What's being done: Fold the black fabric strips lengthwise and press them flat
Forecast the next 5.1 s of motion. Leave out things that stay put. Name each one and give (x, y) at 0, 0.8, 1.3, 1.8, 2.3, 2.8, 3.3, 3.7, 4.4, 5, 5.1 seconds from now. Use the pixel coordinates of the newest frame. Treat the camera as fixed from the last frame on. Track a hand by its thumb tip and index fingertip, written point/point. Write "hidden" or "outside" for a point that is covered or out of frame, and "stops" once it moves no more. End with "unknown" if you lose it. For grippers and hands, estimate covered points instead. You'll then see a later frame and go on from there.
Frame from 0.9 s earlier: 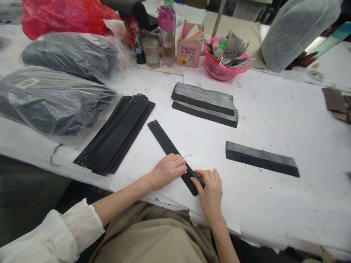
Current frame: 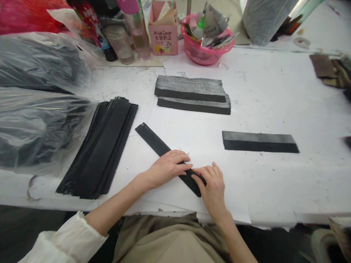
left hand: (187, 173)/(192, 167) (185, 171)/(192, 169) (185, 171)/(193, 170) (188, 176)/(197, 174) (188, 176)/(198, 175) (191, 180)/(198, 177) (191, 180)/(198, 178) (191, 181)/(200, 179) (192, 182)/(201, 181) (194, 185)/(204, 182) (194, 185)/(204, 183)
right hand: (195, 173)/(194, 173) (195, 176)/(194, 175) (196, 177)/(196, 177) (197, 177)/(195, 178) (198, 180)/(198, 180) (199, 184)/(201, 182) (199, 184)/(202, 182) (200, 184)/(201, 183) (202, 187)/(202, 185) stops

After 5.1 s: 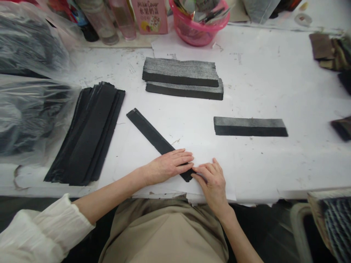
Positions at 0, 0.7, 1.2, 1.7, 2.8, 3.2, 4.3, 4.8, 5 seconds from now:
black fabric strip: (159, 142) (160, 142) (159, 142) (160, 142) (161, 144) (160, 144) (160, 144) (163, 151) (162, 159)
left hand: (184, 169)/(194, 167) (184, 170)/(194, 169) (184, 171)/(194, 170) (184, 170)/(193, 169) (176, 171)/(183, 167) (177, 170)/(182, 160) (177, 169)/(177, 164) (166, 173)/(165, 166) (174, 179)/(175, 186)
right hand: (194, 173)/(194, 170) (196, 174)/(195, 171) (196, 175)/(195, 172) (200, 179)/(196, 173) (189, 170)/(186, 161) (191, 171)/(187, 163) (185, 165)/(189, 166) (183, 168)/(186, 171) (182, 179)/(184, 182)

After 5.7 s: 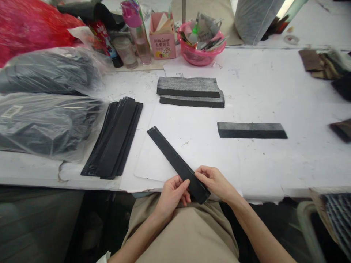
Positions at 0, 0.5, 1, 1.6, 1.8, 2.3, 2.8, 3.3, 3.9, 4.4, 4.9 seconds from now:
black fabric strip: (176, 161) (177, 161) (176, 162) (183, 162) (186, 162) (193, 167) (201, 178) (198, 185) (196, 186) stops
left hand: (191, 180)/(189, 186) (192, 180)/(188, 188) (193, 180)/(190, 187) (195, 186)/(196, 196) (194, 176)/(198, 169) (208, 166)/(208, 169) (212, 164)/(211, 169) (211, 169)/(206, 171) (210, 168)/(205, 172) (211, 171)/(204, 172) (208, 166)/(207, 169)
right hand: (195, 173)/(195, 179) (197, 174)/(198, 181) (194, 173)/(196, 180) (208, 181)/(209, 183) (217, 181)/(216, 182) (227, 168)/(223, 169) (217, 165)/(216, 171) (215, 167)/(214, 172) (213, 166)/(213, 172) stops

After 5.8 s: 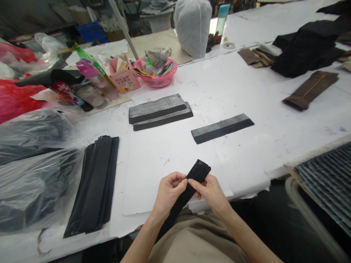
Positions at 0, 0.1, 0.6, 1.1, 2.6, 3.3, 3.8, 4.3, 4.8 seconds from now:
black fabric strip: (180, 202) (180, 202) (184, 202) (180, 205) (182, 206) (184, 204) (188, 203) (182, 192) (171, 186)
left hand: (188, 179)/(188, 180) (189, 179)/(187, 183) (191, 180)/(186, 186) (189, 178)/(191, 181) (190, 181)/(188, 185) (192, 180)/(189, 186) (196, 183)/(195, 189) (171, 193)/(176, 190) (162, 189)/(166, 185)
right hand: (189, 179)/(191, 182) (190, 178)/(193, 179) (191, 175)/(191, 177) (193, 177)/(190, 175) (194, 176)/(197, 183) (195, 177)/(196, 180) (202, 169)/(204, 173) (211, 168)/(212, 168) (208, 174)/(207, 172)

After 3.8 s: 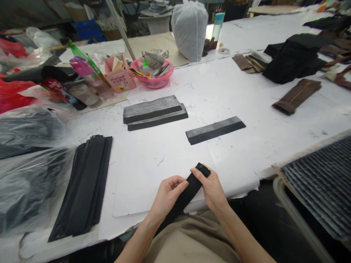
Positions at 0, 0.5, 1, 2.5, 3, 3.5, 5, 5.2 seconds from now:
black fabric strip: (180, 203) (174, 192) (164, 186) (163, 201) (164, 200) (167, 197) (167, 198) (163, 192)
left hand: (187, 183)/(187, 189) (163, 193)/(168, 190) (154, 190)/(159, 186) unknown
right hand: (194, 169)/(197, 173) (203, 168)/(204, 169) (200, 174)/(199, 172) (199, 191)/(195, 186) (196, 196)/(186, 190) (176, 215)/(168, 196) (210, 184)/(203, 181) (210, 176)/(206, 178)

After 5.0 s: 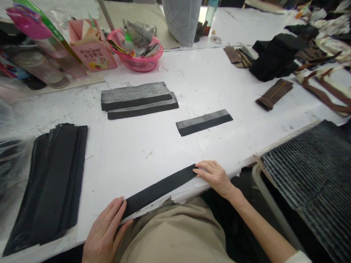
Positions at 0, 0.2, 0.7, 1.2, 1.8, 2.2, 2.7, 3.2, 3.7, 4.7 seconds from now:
black fabric strip: (157, 190) (153, 185) (158, 178) (165, 175) (162, 178) (161, 177) (159, 178) (166, 167) (167, 170) (166, 174)
left hand: (127, 219)/(125, 203) (123, 221)/(126, 205) (116, 196)/(114, 194) (142, 192)/(146, 180) (162, 195)/(157, 175) (144, 200)/(131, 180) (143, 201)/(121, 183) (174, 168)/(179, 162) (186, 163)/(187, 165) (188, 164)/(185, 169)
right hand: (200, 174)/(194, 171) (201, 167)/(197, 169) (199, 154)/(202, 159) (207, 154)/(202, 154) (165, 190)/(164, 169) (183, 183)/(184, 161) (196, 168)/(196, 160) (194, 167)/(196, 167) (194, 165)/(195, 167) (193, 161)/(192, 163)

